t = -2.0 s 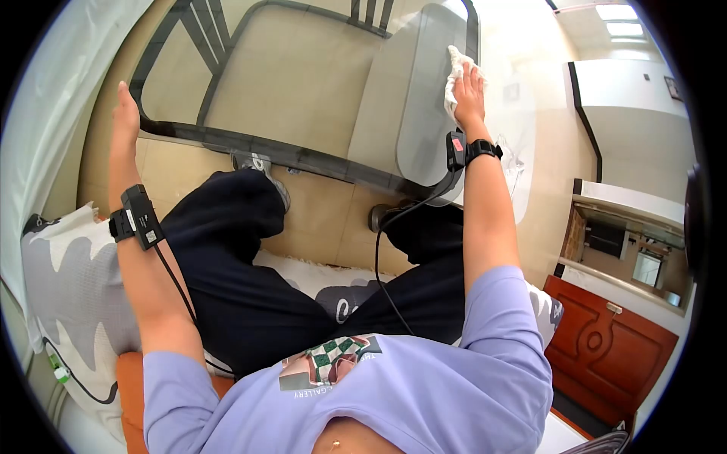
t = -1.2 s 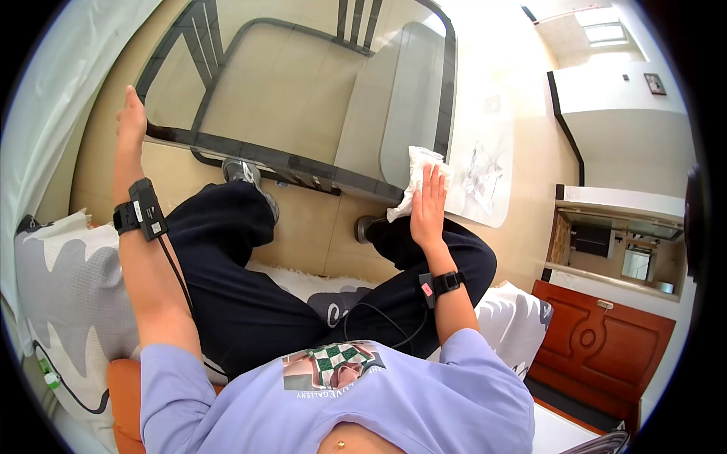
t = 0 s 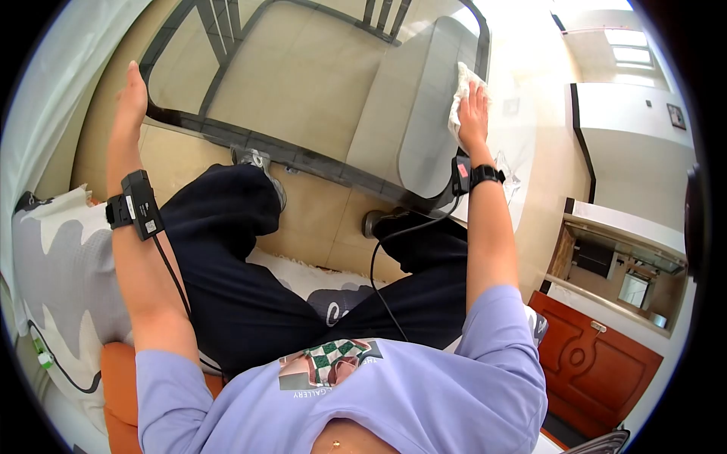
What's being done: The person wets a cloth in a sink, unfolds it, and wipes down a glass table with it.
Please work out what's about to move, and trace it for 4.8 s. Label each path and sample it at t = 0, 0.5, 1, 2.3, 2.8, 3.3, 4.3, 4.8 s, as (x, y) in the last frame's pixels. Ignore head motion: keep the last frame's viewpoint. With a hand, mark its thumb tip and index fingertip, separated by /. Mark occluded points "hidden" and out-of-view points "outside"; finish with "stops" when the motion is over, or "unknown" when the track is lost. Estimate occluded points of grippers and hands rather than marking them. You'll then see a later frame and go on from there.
white cloth: (467, 100) (431, 184) (429, 140) (395, 171) (401, 87) (410, 56) (356, 108) (369, 34)
left hand: (131, 64)/(130, 86) (136, 62)/(130, 69) (140, 62)/(133, 73) (138, 61)/(130, 82) (140, 65)/(135, 86) stops
right hand: (459, 102)/(464, 82) (426, 192)/(436, 162) (424, 138)/(431, 109) (390, 194)/(392, 155) (391, 85)/(396, 55) (400, 53)/(410, 31) (343, 106)/(347, 69) (355, 28)/(367, 6)

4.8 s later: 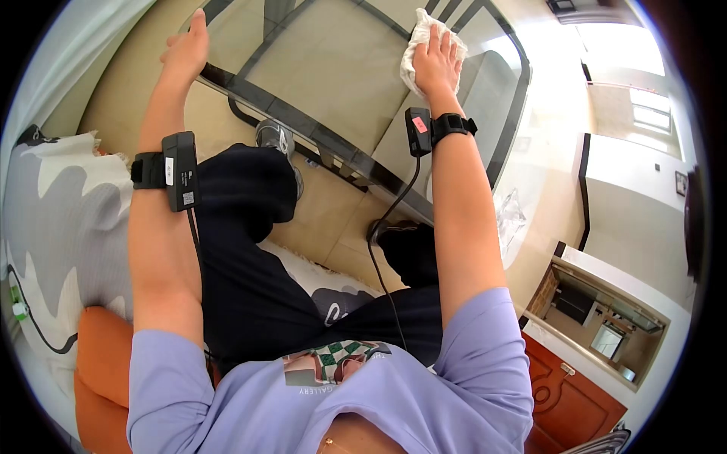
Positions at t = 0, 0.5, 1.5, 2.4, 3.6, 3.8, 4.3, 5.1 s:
white cloth: (432, 53) (408, 104) (380, 78) (385, 53) (361, 27) (365, 15) (351, 83) (308, 37)
left hand: (200, 11)/(175, 38) (202, 12)/(173, 41) (203, 14)/(172, 45) (199, 10)/(180, 35) (207, 12)/(177, 48) (198, 13)/(180, 41) (172, 10)/(196, 24) (183, 16)/(191, 35)
right hand: (421, 44)/(436, 26) (395, 101)/(407, 68) (364, 70)/(380, 37) (369, 52)/(379, 21) (344, 19)/outside (350, 6)/outside (342, 89)/(336, 47) (291, 40)/(293, 4)

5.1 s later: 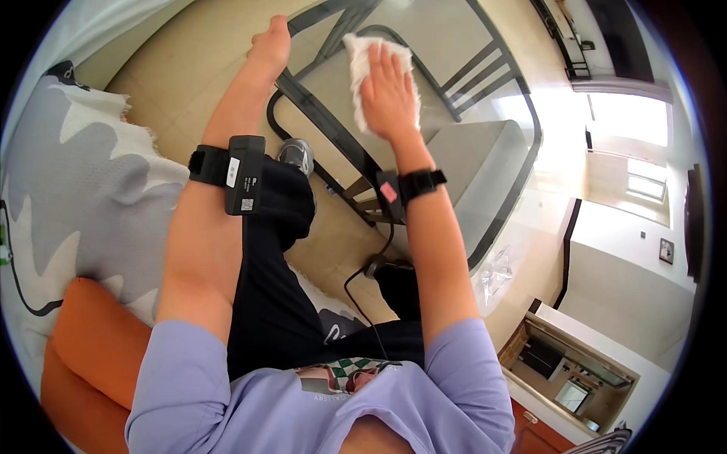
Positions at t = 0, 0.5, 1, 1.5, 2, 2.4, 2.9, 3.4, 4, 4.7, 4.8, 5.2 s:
white cloth: (382, 83) (403, 54) (381, 173) (341, 135) (354, 49) (383, 38) (395, 190) (477, 246) (437, 207) (479, 248) (479, 251) (486, 236)
left hand: (279, 18)/(269, 38) (272, 14)/(282, 34) (273, 16)/(285, 36) (246, 20)/(268, 37) (244, 21)/(270, 37) (245, 21)/(270, 37) (246, 23)/(266, 38) (263, 12)/(255, 13) (485, 101)/(479, 84) (508, 153)/(504, 143) (509, 165)/(505, 158) (510, 214)/(507, 215)
right hand: (367, 80)/(377, 47) (388, 49)/(404, 28) (377, 187)/(369, 144) (337, 151)/(318, 109) (338, 46)/(343, 16) (369, 35)/(378, 10) (392, 206)/(386, 165) (473, 250)/(486, 228) (423, 201)/(452, 177) (473, 252)/(496, 240) (471, 256)/(494, 241) (482, 238)/(502, 224)

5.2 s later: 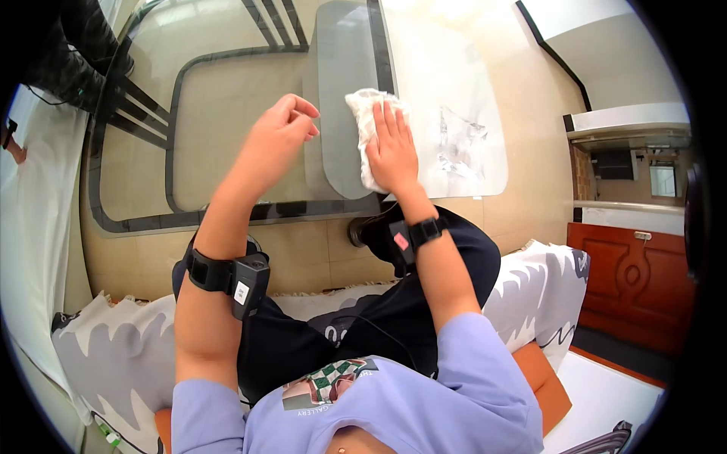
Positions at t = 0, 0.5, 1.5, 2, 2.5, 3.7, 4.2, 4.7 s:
white cloth: (376, 134) (370, 64) (371, 158) (252, 191) (318, 181) (428, 170) (381, 80) (385, 135)
left hand: (302, 117)/(314, 116) (308, 126)/(307, 123) (274, 136)/(274, 125) (264, 140)/(265, 127) (258, 142)/(260, 124) (284, 148)/(288, 135) (282, 146)/(290, 126) (282, 148)/(292, 126)
right hand: (373, 141)/(379, 105) (363, 63)/(370, 38) (364, 172)/(369, 132) (234, 212)/(227, 170) (319, 208)/(302, 166) (424, 147)/(415, 143) (380, 66)/(392, 72) (377, 130)/(404, 110)

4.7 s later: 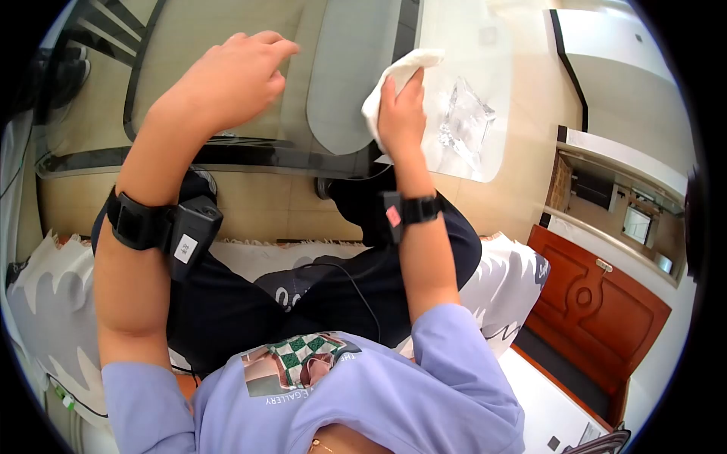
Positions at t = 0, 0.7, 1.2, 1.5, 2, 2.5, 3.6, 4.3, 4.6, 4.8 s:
white cloth: (394, 89) (390, 80) (396, 44) (386, 89) (369, 108) (354, 110) (377, 134) (394, 135) (392, 153) (397, 195)
left hand: (267, 74)/(286, 49) (266, 70)/(285, 46) (261, 66)/(265, 53) (260, 72)/(265, 53) (247, 67)/(248, 52) (258, 60)/(257, 48) (359, 98)/(359, 89) (346, 102)/(391, 60) (337, 198)/(369, 190) (354, 255)/(363, 246)
right hand: (387, 80)/(424, 67) (389, 65)/(421, 49) (394, 24)/(396, 2) (378, 92)/(395, 57) (352, 130)/(364, 92) (346, 139)/(341, 109) (400, 182)/(408, 150) (430, 191)/(436, 140) (410, 248)/(384, 211) (419, 296)/(397, 277)

